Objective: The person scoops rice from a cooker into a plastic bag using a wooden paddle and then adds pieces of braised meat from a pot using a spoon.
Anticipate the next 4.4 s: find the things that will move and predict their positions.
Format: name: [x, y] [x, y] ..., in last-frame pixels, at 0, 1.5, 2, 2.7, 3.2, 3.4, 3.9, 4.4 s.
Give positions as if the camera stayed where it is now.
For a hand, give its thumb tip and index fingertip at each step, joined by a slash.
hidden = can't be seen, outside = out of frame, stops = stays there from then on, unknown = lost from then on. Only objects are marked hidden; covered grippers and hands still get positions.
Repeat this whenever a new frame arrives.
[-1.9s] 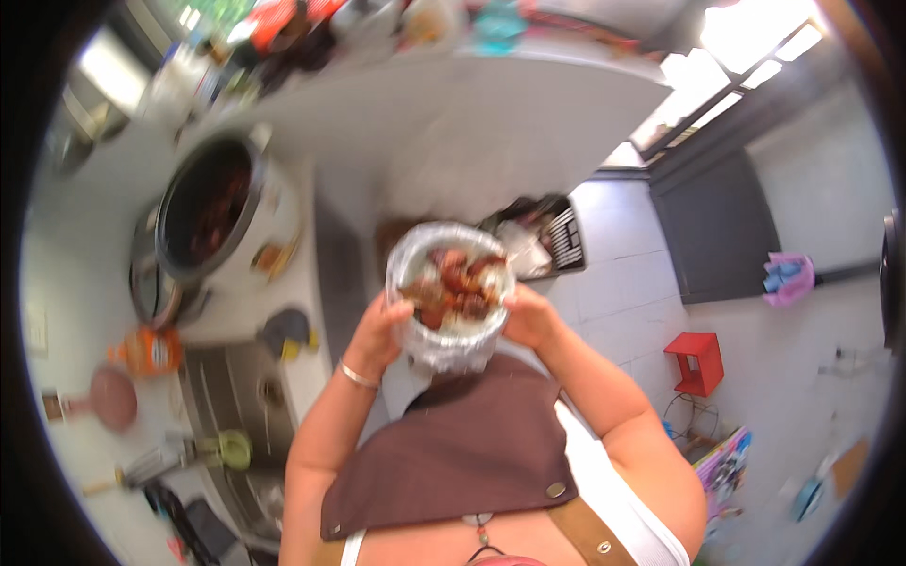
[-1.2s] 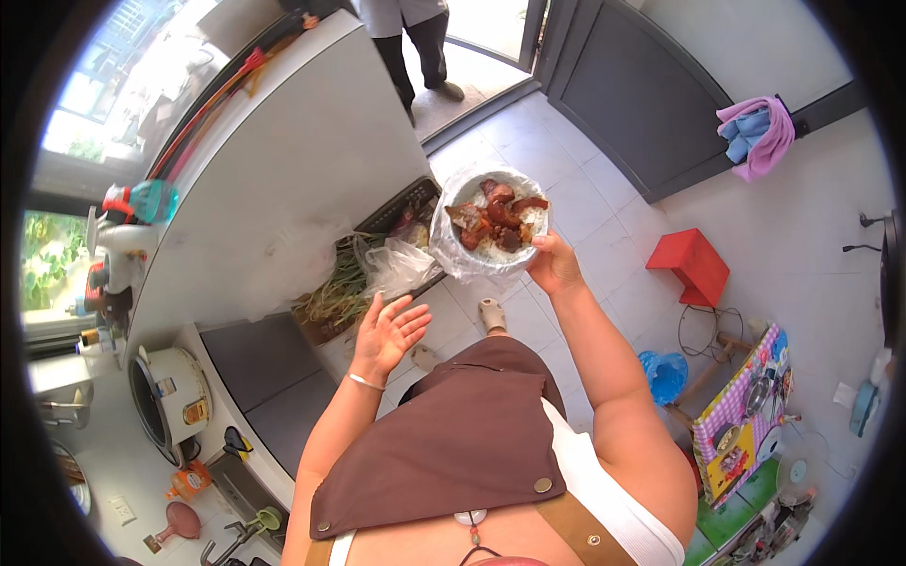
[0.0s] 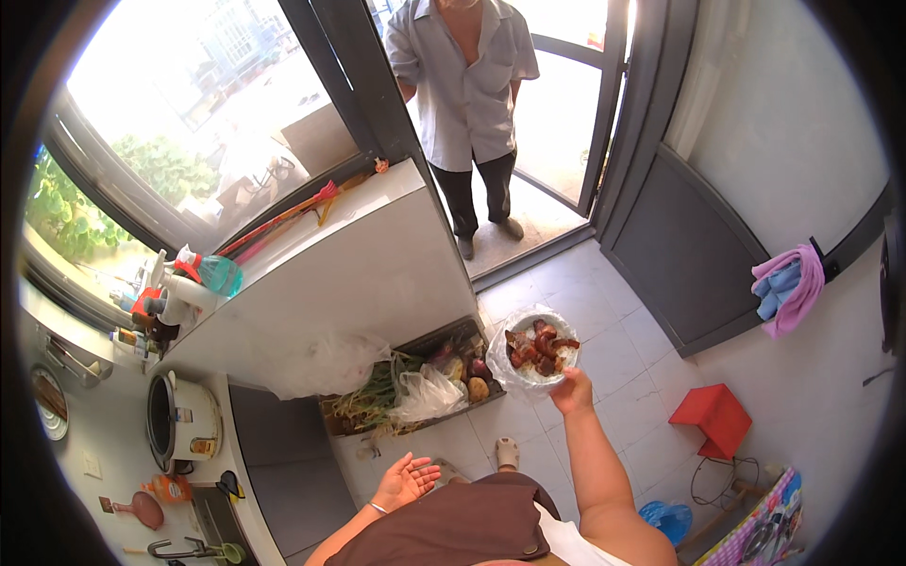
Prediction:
plastic-lined bowl of rice and meat: [538, 350] [512, 339] [511, 342] [509, 351] [515, 347] [513, 355] [512, 354] [506, 362]
brown bay leaf: [515, 344] [490, 331] [490, 334] [485, 344] [490, 342] [491, 350] [488, 351] [481, 358]
left hand: [408, 452]/[429, 460] [462, 444]/[473, 444] [461, 454]/[471, 452] [461, 460]/[473, 460] [479, 454]/[488, 438] [482, 445]/[483, 413] [477, 453]/[478, 442] [469, 454]/[472, 450]
right hand: [568, 370]/[555, 348] [544, 355]/[529, 336] [544, 359]/[531, 341] [542, 366]/[526, 349] [548, 363]/[533, 345] [548, 373]/[535, 353] [547, 371]/[531, 352] [542, 376]/[524, 357]

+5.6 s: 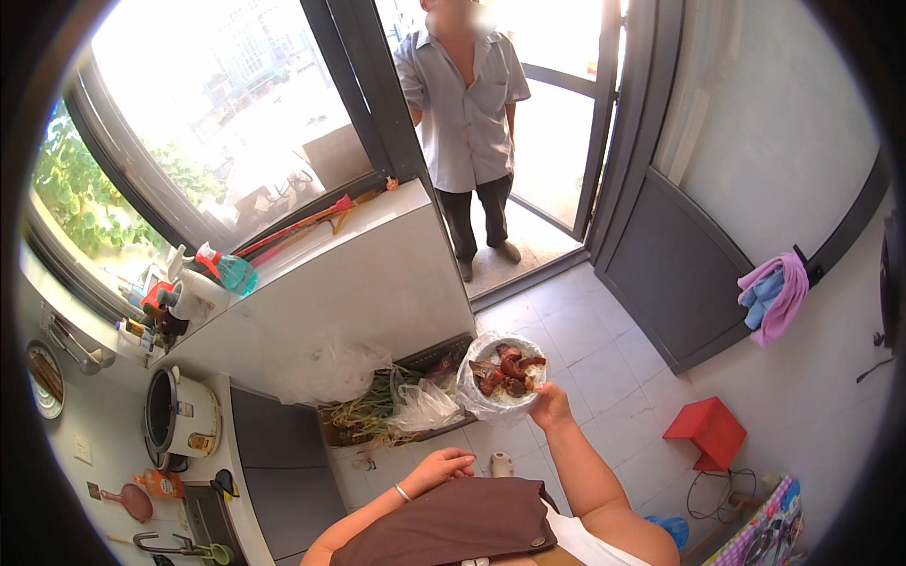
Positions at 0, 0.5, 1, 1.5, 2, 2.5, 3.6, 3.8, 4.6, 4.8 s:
plastic-lined bowl of rice and meat: hidden [505, 375] [511, 373] [507, 375] [506, 378] [507, 376] [503, 383] [500, 384] [493, 405] [500, 410]
brown bay leaf: hidden [482, 371] [486, 368] [484, 370] [483, 374] [483, 373] [480, 381] [473, 382] [467, 411] [473, 414]
left hand: [470, 457]/[474, 458] [468, 462]/[473, 462] [472, 453]/[479, 440] [471, 454]/[477, 444] [472, 459]/[479, 452] [473, 459]/[479, 453] [473, 395]/[466, 369] [446, 393]/[442, 378] [481, 378]/[511, 383] [494, 386]/[522, 390]

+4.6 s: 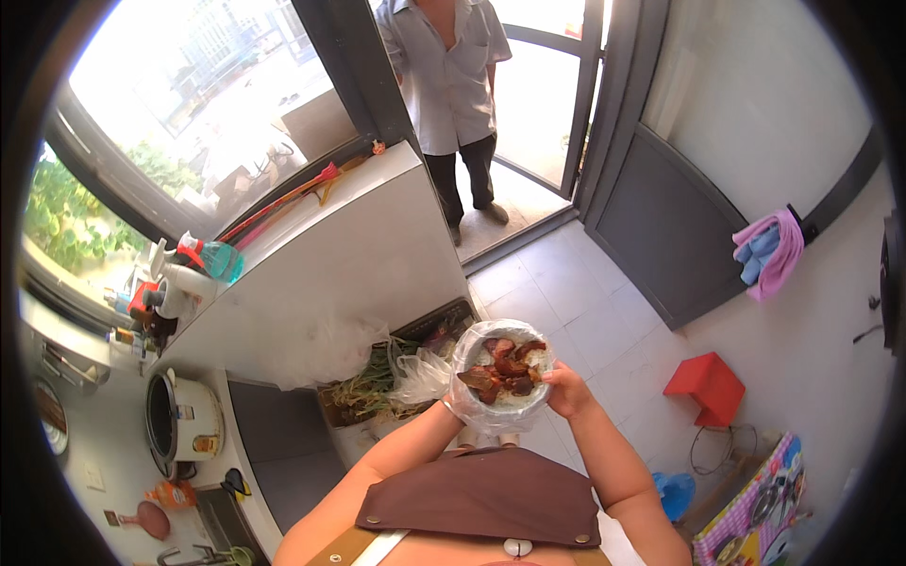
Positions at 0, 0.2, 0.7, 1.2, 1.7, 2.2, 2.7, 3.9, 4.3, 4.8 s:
plastic-lined bowl of rice and meat: [503, 369] [503, 375] [560, 444] [652, 531] [709, 536] [742, 506] [740, 491] [568, 496] [419, 454] [281, 487]
brown bay leaf: [477, 378] [483, 381] [531, 425] [615, 503] [695, 529] [730, 532] [689, 513] hidden hidden hidden
left hand: [487, 343]/[519, 345] [502, 350]/[531, 352] [555, 405]/[580, 415] [638, 499]/[653, 493] [698, 510]/[705, 519] [724, 483]/[727, 494] [712, 476]/[711, 476] [537, 458]/[566, 445] [428, 444]/[433, 418] [302, 508]/[307, 478]
right hand: [546, 375]/[524, 352] [555, 382]/[544, 360] [599, 470]/[604, 468] [621, 524]/[627, 528] [698, 541]/[700, 546] [732, 542]/[731, 543] [692, 519]/[689, 520] [600, 487]/[583, 460] [480, 445]/[462, 423] [344, 465]/[327, 457]

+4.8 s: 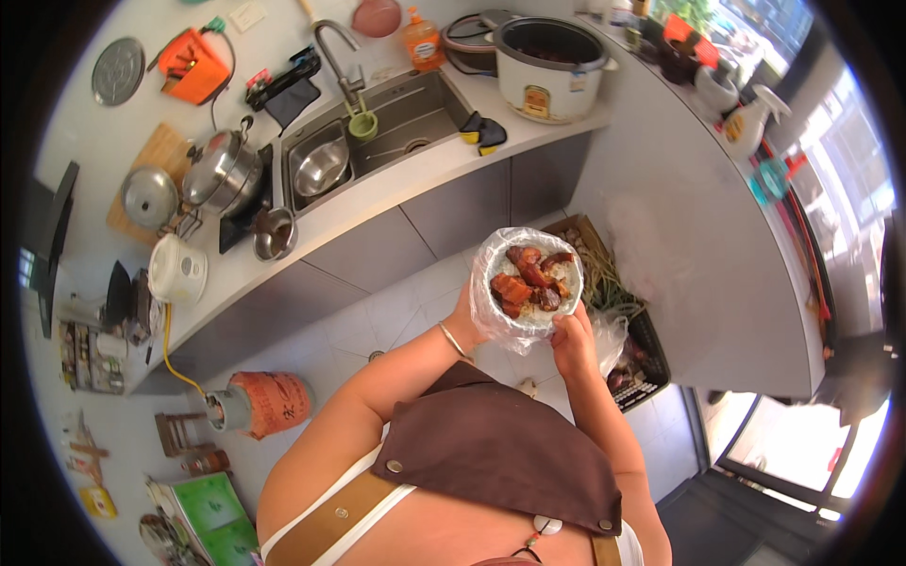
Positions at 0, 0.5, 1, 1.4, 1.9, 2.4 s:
plastic-lined bowl of rice and meat: [531, 282] [454, 161] [442, 135] [445, 138] [434, 129] [434, 129]
left hand: [493, 267]/[529, 262] [364, 237]/[405, 245] [359, 241]/[393, 245] [379, 238]/[408, 243] [393, 256]/[395, 257] [407, 218]/[410, 221]
right hand: [557, 319]/[558, 284] [492, 199]/[495, 183] [473, 166]/[475, 160] [475, 166]/[478, 165] [504, 186]/[513, 185] [481, 195]/[498, 187]

